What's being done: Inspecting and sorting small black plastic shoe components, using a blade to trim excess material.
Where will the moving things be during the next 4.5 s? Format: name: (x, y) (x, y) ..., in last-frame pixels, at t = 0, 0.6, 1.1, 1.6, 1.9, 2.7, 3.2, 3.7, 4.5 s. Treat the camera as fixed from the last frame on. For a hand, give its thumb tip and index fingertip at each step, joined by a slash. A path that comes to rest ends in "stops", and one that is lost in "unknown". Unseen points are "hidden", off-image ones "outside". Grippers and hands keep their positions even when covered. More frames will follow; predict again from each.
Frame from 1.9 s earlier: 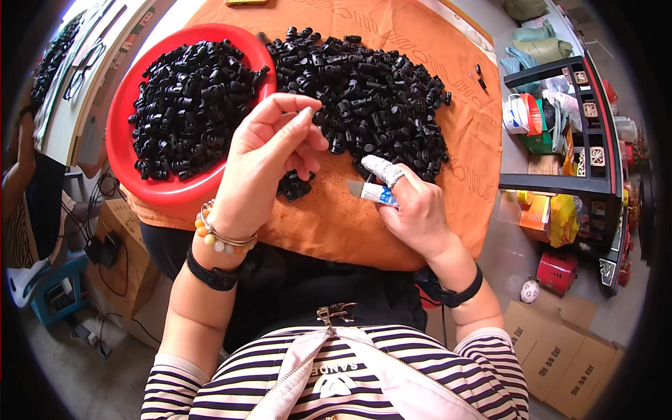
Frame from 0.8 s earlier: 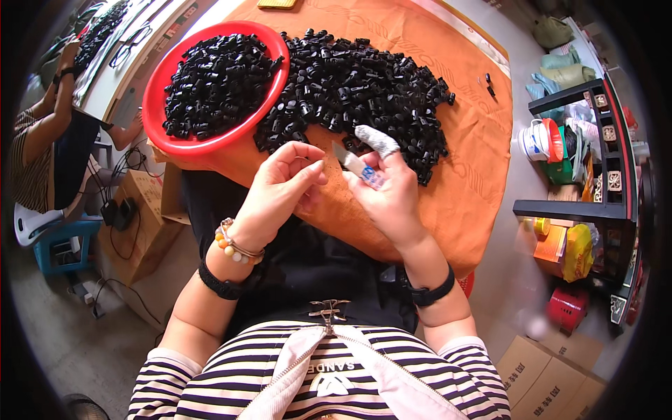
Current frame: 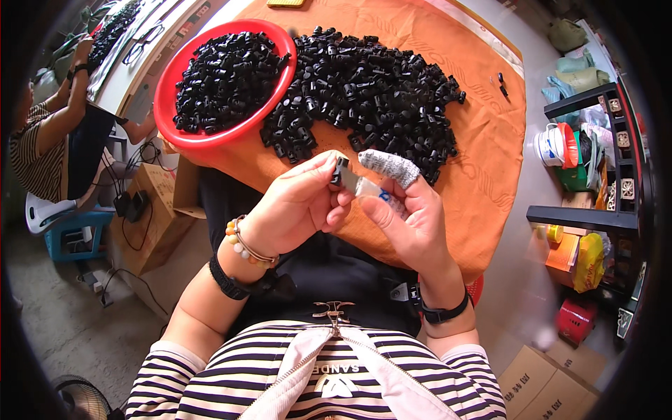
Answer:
small blade with taped handle: (368, 189) (356, 192) (355, 178) (350, 182) (353, 180) (355, 150) (384, 148) (386, 191) (389, 151)
black plastic cord lock: (339, 171) (344, 172) (334, 176) (340, 165) (339, 167) (340, 166) (336, 150) hidden hidden
left hand: (330, 160)/(345, 176) (333, 164)/(345, 176) (329, 163)/(347, 169) (330, 152)/(340, 172) (330, 159)/(344, 169) (328, 154)/(337, 164) (337, 162)/(335, 152) (211, 75)/(245, 67) (353, 162)/(355, 156)
right hand: (367, 200)/(368, 159) (359, 203)/(359, 167) (360, 189)/(357, 160) (354, 192)/(355, 158) (357, 188)/(355, 159) (349, 163)/(348, 138) (371, 151)/(373, 128) (401, 199)/(387, 165) (369, 158)/(380, 121)

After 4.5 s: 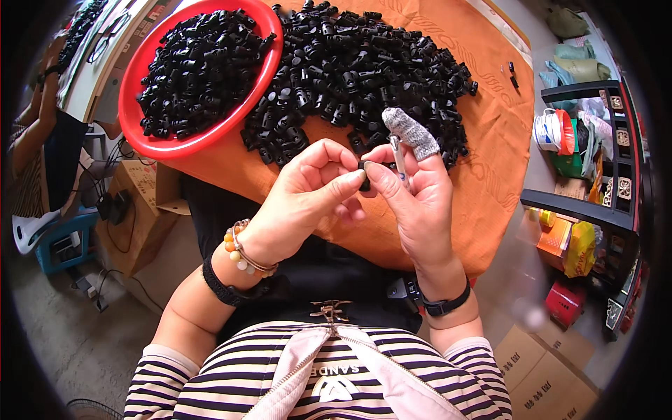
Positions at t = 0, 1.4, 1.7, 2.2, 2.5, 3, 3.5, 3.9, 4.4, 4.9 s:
small blade with taped handle: (399, 160) (357, 187) (365, 182) (358, 188) (368, 177) (380, 137) (417, 197) (406, 185) (397, 161) (387, 158)
black plastic cord lock: (363, 176) (343, 165) (341, 171) (345, 165) (339, 174) (344, 171) hidden hidden hidden hidden
black plastic cord lock: hidden hidden hidden hidden hidden hidden (398, 197) (391, 188) (362, 176) (353, 177)
left hand: (356, 174)/(357, 163) (327, 165)/(349, 146) (330, 165)/(355, 150) (329, 163)/(352, 144) (332, 166)/(352, 146) (328, 162)/(345, 157) (156, 78)/(175, 45) (311, 148)/(325, 133) (349, 172)/(359, 160) (344, 164)/(351, 153)
right hand: (375, 170)/(388, 121) (363, 198)/(362, 157) (365, 198)/(367, 160) (362, 202)/(366, 158) (369, 193)/(371, 150) (362, 156)/(382, 109) (410, 204)/(422, 158) (395, 197)/(408, 146) (370, 178)/(388, 121) (370, 165)/(372, 133)

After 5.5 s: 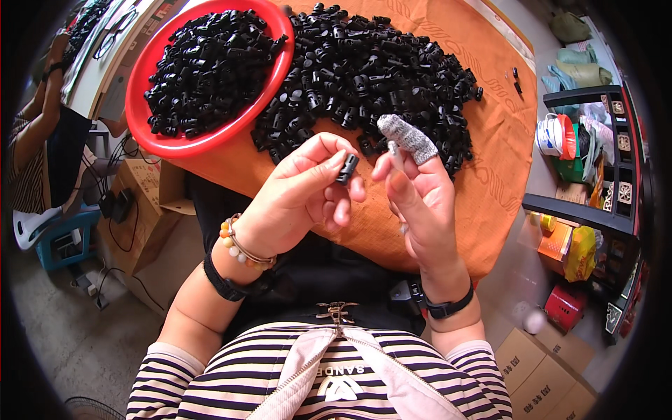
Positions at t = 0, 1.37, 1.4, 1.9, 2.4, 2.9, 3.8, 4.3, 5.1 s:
small blade with taped handle: (396, 160) (359, 195) (359, 195) (362, 191) (450, 175) (412, 207) (383, 179) (363, 187) (380, 154)
black plastic cord lock: (346, 169) (343, 167) (343, 168) (344, 170) (209, 82) hidden hidden hidden hidden
left hand: (338, 157)/(353, 150) (331, 156)/(347, 154) (330, 156)/(347, 153) (335, 163)/(345, 151) (189, 90)/(204, 79) (256, 113)/(279, 89) (348, 166)/(354, 158) (330, 151)/(348, 156) (337, 155)/(358, 163)
right hand: (390, 173)/(392, 131) (365, 208)/(364, 164) (364, 209)/(363, 165) (365, 207)/(367, 164) (430, 189)/(450, 141) (430, 216)/(413, 183) (365, 198)/(388, 133) (364, 202)/(366, 156) (369, 171)/(376, 127)

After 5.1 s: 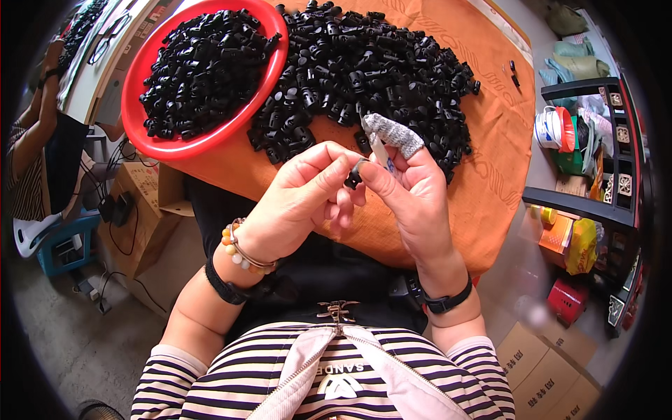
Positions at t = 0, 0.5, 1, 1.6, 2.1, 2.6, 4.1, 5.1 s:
small blade with taped handle: (378, 150) (366, 180) (360, 186) (362, 188) (361, 186) (375, 147) (444, 198) (394, 180)
black plastic cord lock: (354, 176) (336, 158) (345, 164) (345, 162) (345, 162) (343, 167) hidden hidden
left hand: (334, 152)/(356, 160) (323, 146)/(341, 140) (329, 159)/(341, 149) (332, 158)/(343, 148) (332, 163)/(341, 148) (331, 155)/(345, 154) (371, 191)/(379, 177) (343, 157)/(357, 155)
right hand: (367, 168)/(373, 123) (370, 193)/(368, 145) (363, 199)/(361, 154) (364, 202)/(365, 157) (365, 200)/(363, 158) (370, 166)/(378, 118) (436, 199)/(453, 167) (369, 200)/(387, 142)

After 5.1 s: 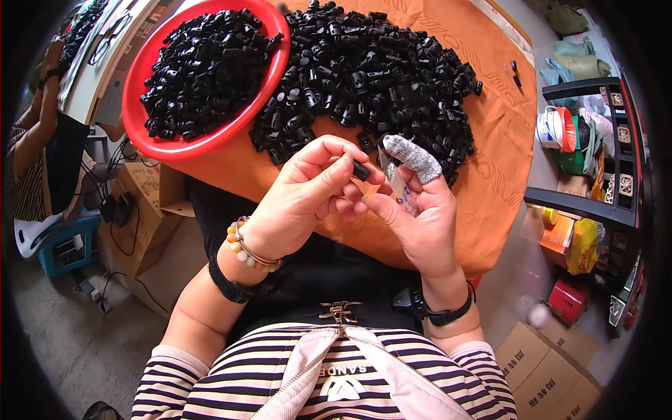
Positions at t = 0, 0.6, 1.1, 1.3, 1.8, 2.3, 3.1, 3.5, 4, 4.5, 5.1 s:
small blade with taped handle: (397, 181) (397, 155) (373, 189) (373, 190) (371, 190) (391, 167) (375, 175) (366, 184) (375, 176) (398, 146) (485, 178)
left hand: (345, 158)/(359, 155) (353, 169)/(374, 161) (341, 158)/(356, 155) (339, 158)/(355, 155) (342, 165)/(353, 153) (342, 162)/(358, 152) (337, 153)/(352, 151) (335, 154)/(347, 148) (337, 159)/(349, 147) (331, 156)/(347, 148) (172, 88)/(186, 51)
right hand: (371, 201)/(389, 142) (391, 170)/(402, 125) (374, 200)/(378, 154) (374, 201)/(378, 157) (377, 201)/(376, 160) (384, 185)/(385, 147) (376, 188)/(383, 142) (368, 196)/(371, 155) (377, 194)/(374, 156) (388, 161)/(402, 116) (468, 179)/(488, 155)

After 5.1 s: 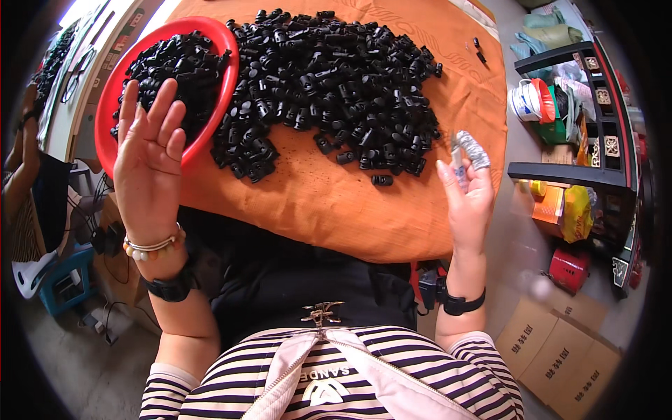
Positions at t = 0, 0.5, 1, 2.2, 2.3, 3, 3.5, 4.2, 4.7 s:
small blade with taped handle: (458, 163) (440, 168) (374, 173) (333, 192) (333, 193) (330, 192) (336, 183) (328, 194) (345, 169)
black plastic cord lock: hidden hidden (349, 200) (314, 173) (314, 173) (313, 169) (309, 183) (311, 172) (312, 177)
left hand: (136, 121)/(145, 83) (311, 175)/(323, 161) (338, 187)/(350, 181) (299, 169)/(315, 159) (299, 169)/(315, 159) (297, 166)/(309, 156) (296, 169)/(308, 156) (292, 166)/(308, 157) (297, 171)/(312, 155)
right hand: (440, 165)/(459, 138) (426, 172)/(448, 144) (361, 195)/(372, 129) (337, 202)/(333, 166) (337, 202)/(333, 166) (332, 205)/(334, 161) (336, 201)/(334, 160) (332, 204)/(333, 163) (344, 185)/(344, 143)

